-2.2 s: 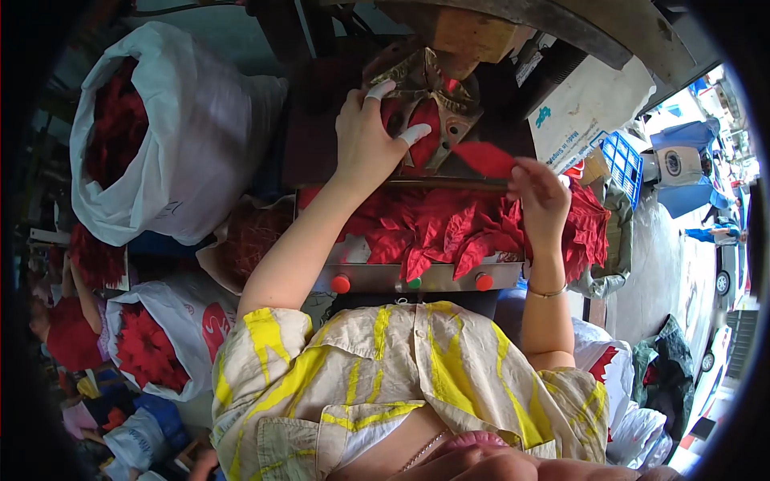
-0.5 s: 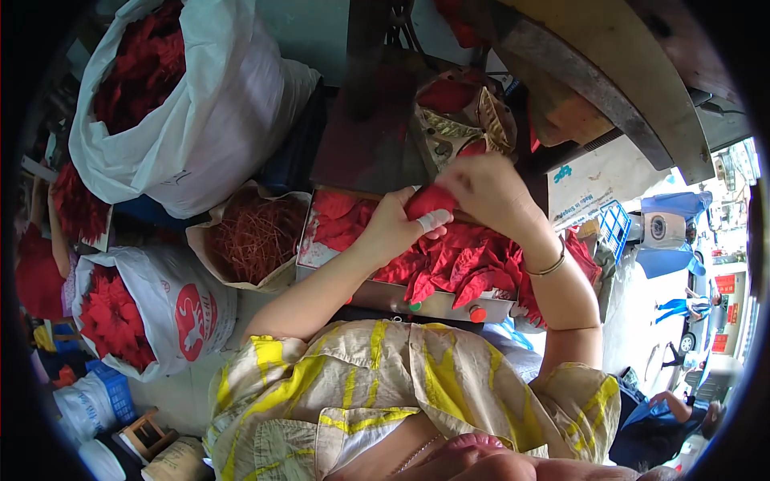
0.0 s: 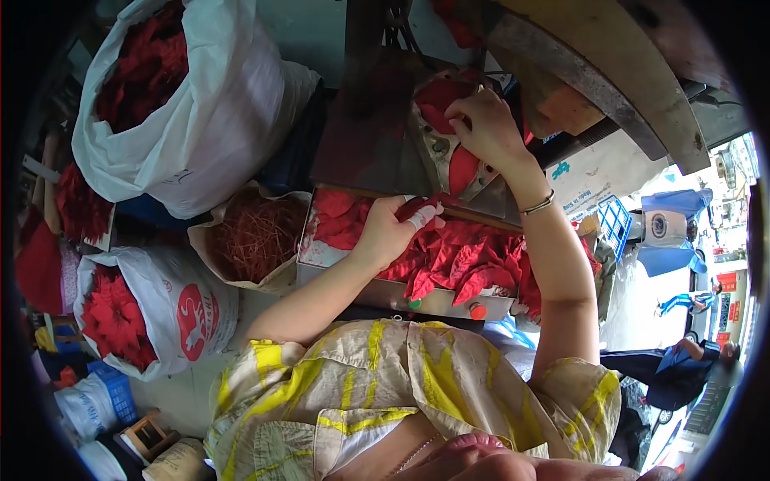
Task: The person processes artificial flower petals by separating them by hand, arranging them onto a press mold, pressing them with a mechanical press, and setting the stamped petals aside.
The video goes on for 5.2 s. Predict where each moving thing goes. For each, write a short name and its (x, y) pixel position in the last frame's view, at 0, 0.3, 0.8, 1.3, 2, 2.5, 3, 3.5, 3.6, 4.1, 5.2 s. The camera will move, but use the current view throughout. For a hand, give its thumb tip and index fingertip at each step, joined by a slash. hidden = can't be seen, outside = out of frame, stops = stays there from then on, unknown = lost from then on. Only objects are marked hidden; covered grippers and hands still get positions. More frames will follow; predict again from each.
red fabric petal: (438, 114) (437, 115) (480, 118) stops
red fabric petal: hidden hidden hidden hidden (550, 188) (541, 150) (529, 143) (551, 154) stops
small stack of red petals: (417, 209) (413, 197) (446, 223) (444, 209) (442, 131) (486, 130) (474, 112) (422, 116) (424, 120) hidden hidden
stamped red petal cluster: hidden hidden hidden hidden hidden hidden hidden hidden hidden (547, 242) (470, 268)
left hand: (431, 212)/(435, 206) (434, 200)/(431, 192) (462, 230)/(471, 223) (460, 206)/(459, 203) (465, 149)/(449, 113) (515, 154)/(510, 123) (506, 123)/(496, 116) (443, 117)/(432, 106) (443, 121)/(436, 106) (482, 124)/(470, 119) (366, 265)/(373, 247)
right hand: (455, 120)/(453, 113) (455, 124)/(460, 121) (527, 117)/(526, 101) (501, 134)/(504, 129) (549, 171)/(548, 163) (507, 130)/(502, 129) (506, 121)/(503, 119) (527, 52)/(513, 40) (540, 65)/(527, 51) (552, 279)/(547, 274) (482, 289)/(483, 289)

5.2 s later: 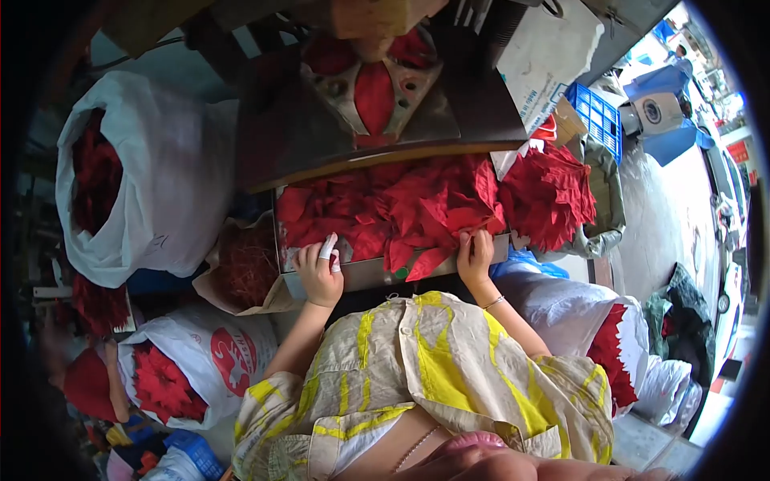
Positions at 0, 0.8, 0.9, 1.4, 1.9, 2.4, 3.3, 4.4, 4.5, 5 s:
stamped red petal cluster: (448, 219) (500, 202) (453, 219) (439, 228) (614, 182) (559, 191) stops
red fabric petal: hidden hidden hidden hidden hidden hidden hidden (442, 164) (445, 159) (452, 126)
small stack of red petals: hidden hidden hidden hidden hidden hidden (406, 186) (357, 190) (349, 184) (340, 75)
left hand: (336, 254)/(335, 235) (402, 227)/(405, 212) (418, 220)/(422, 209) (417, 231)/(416, 227) (293, 238)/(289, 237) (271, 247)/(269, 239) (410, 186)/(398, 177) (386, 185)/(371, 175) (384, 179)/(371, 166) (363, 81)/(339, 67)
right hand: (465, 236)/(465, 236) (449, 226)/(439, 235) (420, 244)/(414, 254) (451, 178)/(443, 176) (615, 142)/(604, 138) (607, 158)/(602, 150) (423, 173)/(428, 164) (470, 166)/(466, 157) (477, 161)/(475, 153) (484, 137)/(483, 129)

